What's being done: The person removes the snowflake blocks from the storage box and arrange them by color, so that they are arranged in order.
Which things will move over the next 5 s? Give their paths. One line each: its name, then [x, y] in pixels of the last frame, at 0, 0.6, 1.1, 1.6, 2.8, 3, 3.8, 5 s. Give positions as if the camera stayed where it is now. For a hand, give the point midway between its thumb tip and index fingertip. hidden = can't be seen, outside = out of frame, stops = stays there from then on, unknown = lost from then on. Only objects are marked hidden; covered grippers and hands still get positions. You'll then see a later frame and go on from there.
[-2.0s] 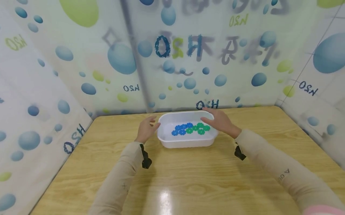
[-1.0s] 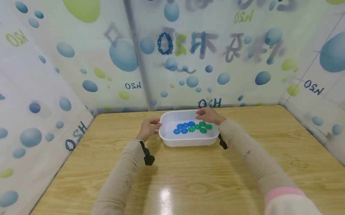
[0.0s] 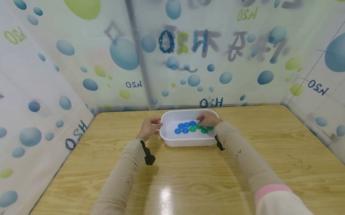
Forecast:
green snowflake block: [202, 125] [200, 126] [200, 126] [196, 124] [182, 139] [178, 145] [170, 158] [167, 157]
right hand: [196, 123] [195, 126] [197, 126] [194, 123] [179, 136] [175, 142] [167, 155] [165, 155]

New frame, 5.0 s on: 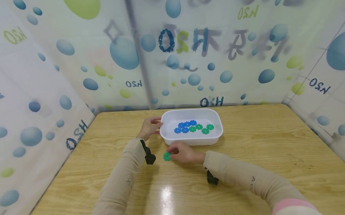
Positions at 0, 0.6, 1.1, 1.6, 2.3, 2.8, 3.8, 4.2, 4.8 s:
right hand: [165, 155] [170, 154] [179, 136] [189, 118] [190, 121] [191, 124] [193, 128] stops

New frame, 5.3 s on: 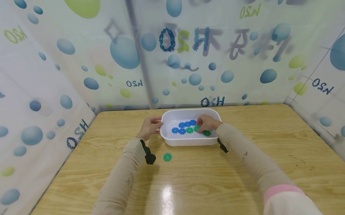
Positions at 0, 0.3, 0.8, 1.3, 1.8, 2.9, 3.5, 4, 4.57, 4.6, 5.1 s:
green snowflake block: [197, 128] [196, 130] [194, 127] [190, 136] [180, 157] stops
right hand: [195, 129] [195, 128] [193, 126] [187, 134] [178, 154] [177, 154] [178, 153] [181, 135] [185, 121] [185, 121] [185, 128]

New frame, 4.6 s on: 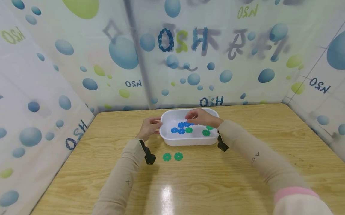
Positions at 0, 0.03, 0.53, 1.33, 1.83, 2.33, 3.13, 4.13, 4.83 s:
green snowflake block: [189, 130] [189, 130] [188, 130] [188, 132] [188, 132] [184, 128] [189, 141] [190, 157] [189, 156]
right hand: [184, 120] [184, 120] [184, 128] [185, 133] [185, 132] [181, 127] [186, 138] [187, 154] [187, 154]

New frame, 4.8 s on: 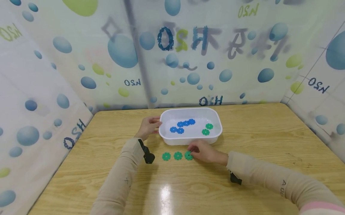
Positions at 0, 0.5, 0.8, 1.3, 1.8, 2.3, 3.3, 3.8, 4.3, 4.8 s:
green snowflake block: [209, 126] [209, 126] [209, 126] [209, 126] [209, 126] [209, 126] [207, 127] [204, 129] [199, 129] [194, 130]
right hand: [186, 153] [187, 153] [188, 149] [192, 129] [194, 120] [196, 118] [196, 121] [196, 124] [195, 126] [191, 128]

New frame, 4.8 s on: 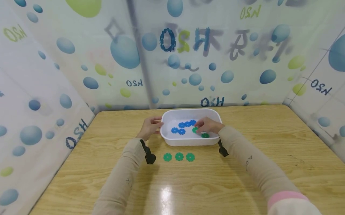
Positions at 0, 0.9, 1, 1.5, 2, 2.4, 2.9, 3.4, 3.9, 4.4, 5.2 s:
green snowflake block: [196, 130] [194, 131] [194, 131] [194, 132] [194, 132] [193, 132] [194, 131] [200, 134] [201, 148] [203, 158] [201, 157]
right hand: [193, 129] [192, 131] [191, 132] [191, 132] [190, 131] [190, 130] [192, 129] [198, 131] [198, 146] [199, 155] [198, 154]

